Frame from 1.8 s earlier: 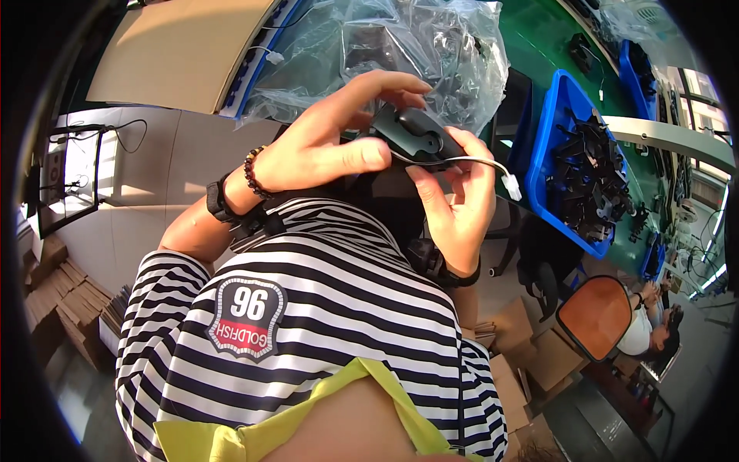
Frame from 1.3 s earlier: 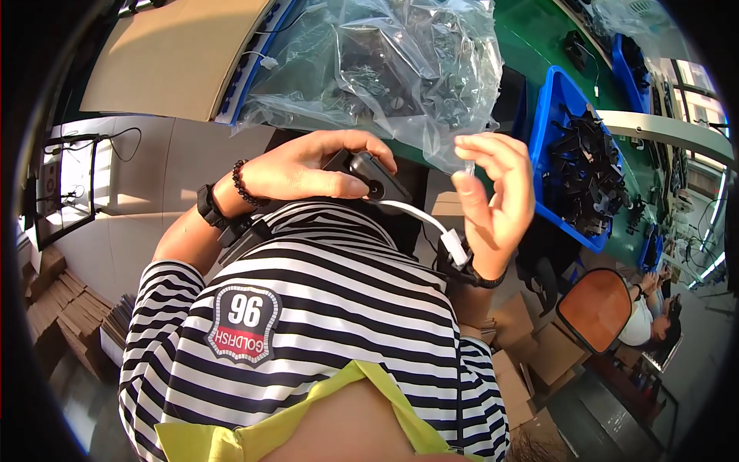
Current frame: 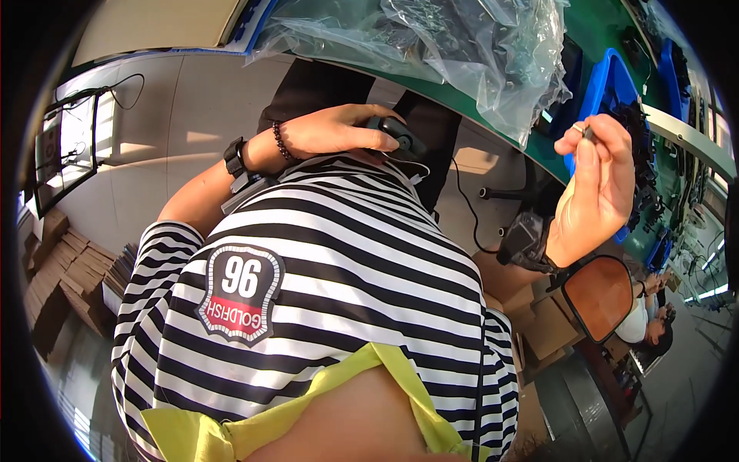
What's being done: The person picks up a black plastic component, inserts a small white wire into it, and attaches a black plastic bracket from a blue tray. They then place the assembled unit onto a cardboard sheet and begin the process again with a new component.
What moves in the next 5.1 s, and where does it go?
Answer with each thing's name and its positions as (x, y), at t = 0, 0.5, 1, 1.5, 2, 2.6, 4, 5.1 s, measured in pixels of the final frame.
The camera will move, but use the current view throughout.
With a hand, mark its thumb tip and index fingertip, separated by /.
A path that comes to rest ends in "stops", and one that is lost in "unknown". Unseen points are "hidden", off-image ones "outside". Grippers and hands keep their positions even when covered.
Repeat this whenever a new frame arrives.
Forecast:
black plastic component with white wire: (396, 137) (397, 144) (402, 136) (398, 138) (395, 138) (387, 133) (393, 118) (398, 118)
small black-headed thumb screw: (588, 134) (416, 148) (424, 148) (414, 150) hidden hidden hidden hidden
left hand: (394, 142)/(403, 131) (400, 153)/(407, 135) (409, 151)/(406, 131) (403, 151)/(402, 132) (396, 151)/(397, 131) (384, 143)/(388, 124) (379, 147)/(408, 123) (403, 120)/(392, 105)
right hand: (569, 135)/(586, 113) (423, 156)/(425, 144) (429, 154)/(433, 141) (417, 157)/(422, 146) (409, 165)/(421, 159) (400, 158)/(415, 151) (408, 128)/(411, 112) (416, 130)/(424, 112)

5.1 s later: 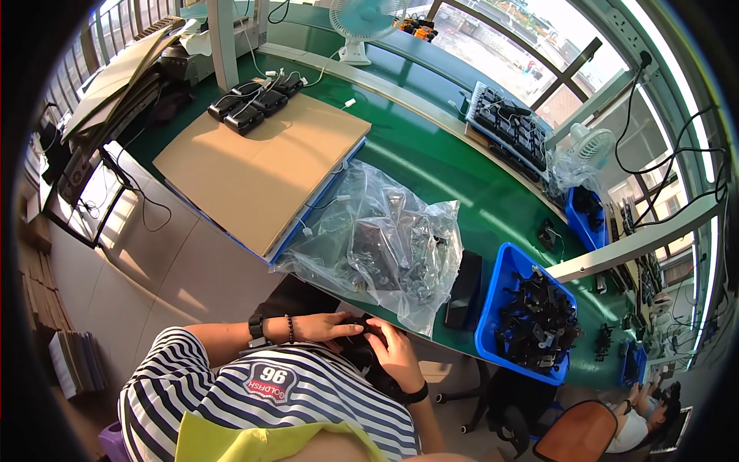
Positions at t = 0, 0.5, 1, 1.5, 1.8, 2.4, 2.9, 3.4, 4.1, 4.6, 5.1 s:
right hand: (368, 335)/(374, 322) (358, 330)/(362, 317) (352, 328)/(354, 319) (360, 332)/(363, 318) (360, 332)/(366, 318) (360, 332)/(367, 319) (364, 342)/(367, 329) (362, 341)/(367, 324) (367, 340)/(371, 324) (365, 341)/(371, 324) (370, 342)/(376, 326)

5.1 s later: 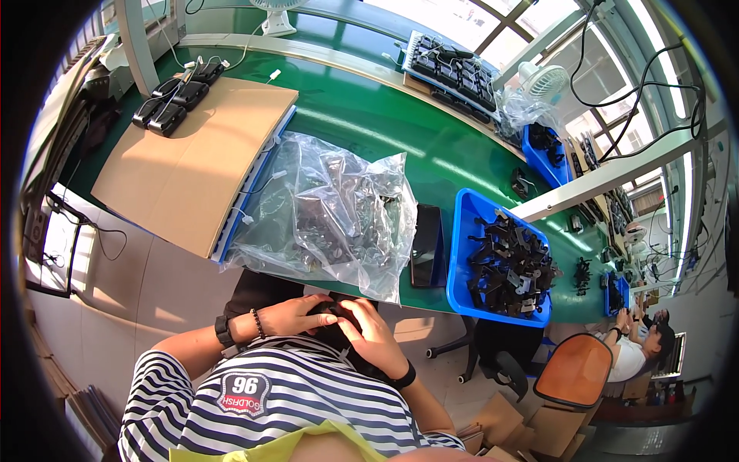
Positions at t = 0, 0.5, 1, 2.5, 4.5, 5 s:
black plastic component with white wire: (331, 310) (331, 310) (333, 312) (335, 310) (309, 321) (310, 323)
left hand: (333, 319)/(333, 302) (335, 319)/(333, 300) (336, 319)/(334, 304) (336, 313)/(335, 299) (309, 331)/(320, 313) (309, 329)/(326, 316)
right hand: (341, 320)/(344, 302) (341, 316)/(345, 302) (342, 322)/(344, 306) (346, 318)/(349, 304) (315, 328)/(323, 319) (318, 329)/(326, 319)

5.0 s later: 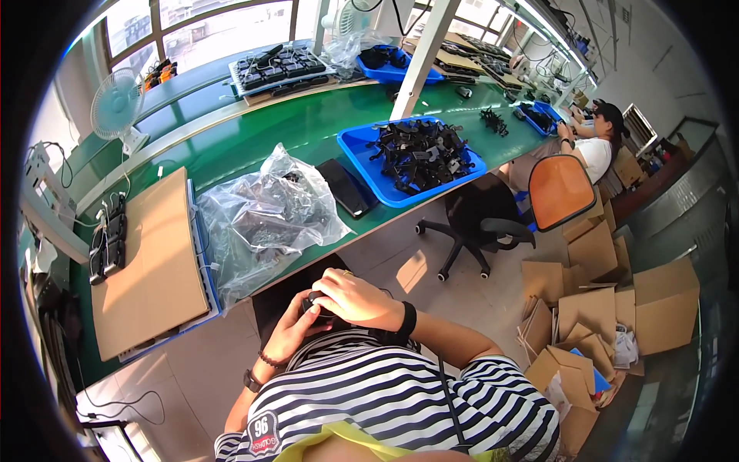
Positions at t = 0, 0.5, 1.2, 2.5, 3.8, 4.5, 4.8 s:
black plastic component with white wire: (117, 204) (117, 204) (117, 204) (117, 204) (130, 174) (293, 285) (336, 318)
left hand: (315, 309)/(321, 293) (308, 306)/(312, 292) (317, 300)/(317, 284) (297, 309)/(292, 298) (286, 313)/(280, 303) (304, 325)/(306, 276) (322, 320)/(330, 307)
right hand: (320, 302)/(320, 291) (320, 302)/(317, 288) (328, 293)/(326, 276) (207, 116)/(210, 111) (130, 175)/(130, 153) (286, 284)/(270, 267) (319, 286)/(311, 274)

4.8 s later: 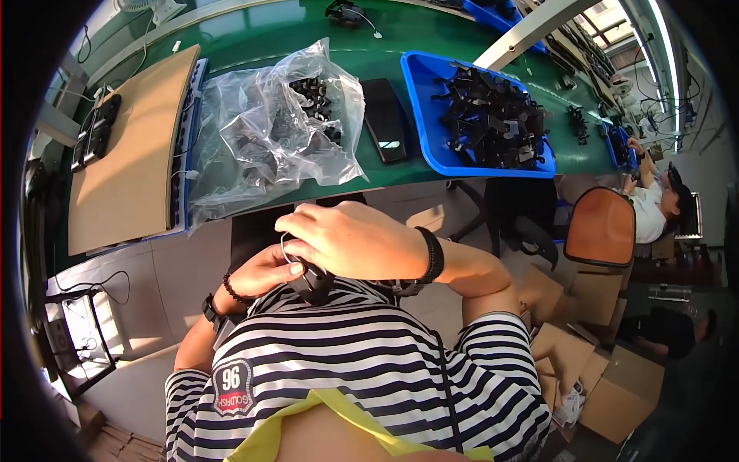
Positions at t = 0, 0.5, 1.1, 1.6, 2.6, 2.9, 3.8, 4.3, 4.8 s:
black plastic component with white wire: (312, 278) (308, 244) (308, 224) (309, 225) (296, 243) (297, 241) (302, 237) stops
black plastic bracket: hidden hidden (382, 220) (338, 224) (316, 221) (321, 224) hidden hidden hidden
left hand: (297, 271)/(314, 253) (301, 241)/(315, 234) (302, 222)/(312, 205) (307, 232)/(314, 212) (299, 252)/(303, 232) (296, 248)/(301, 230) (321, 253)/(315, 228) (323, 257)/(313, 230) (325, 260)/(316, 231)
right hand: (302, 238)/(298, 219) (482, 78)/(487, 66) (414, 231)/(400, 206) (341, 253)/(343, 235) (326, 116)/(326, 110) (321, 118)/(320, 114) (326, 233)/(320, 222) (319, 240)/(313, 231) (321, 242)/(319, 232)

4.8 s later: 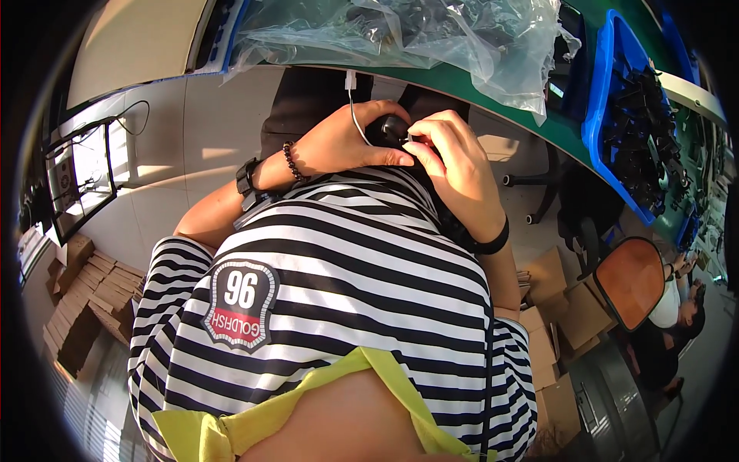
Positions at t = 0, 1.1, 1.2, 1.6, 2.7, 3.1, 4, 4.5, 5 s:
black plastic component with white wire: (389, 132) (387, 125) (389, 125) (382, 126) (373, 113) (376, 113) (386, 127) stops
left hand: (405, 166)/(406, 123) (398, 156)/(402, 113) (398, 154)/(403, 113) (395, 159)/(403, 117) (386, 141)/(386, 104) (387, 142)/(389, 104) (397, 161)/(401, 121) stops
right hand: (411, 144)/(416, 131) (400, 136)/(420, 133) (401, 141)/(421, 137) (397, 134)/(418, 129) (385, 139)/(409, 124) (390, 130)/(413, 117) (394, 136)/(411, 119) stops

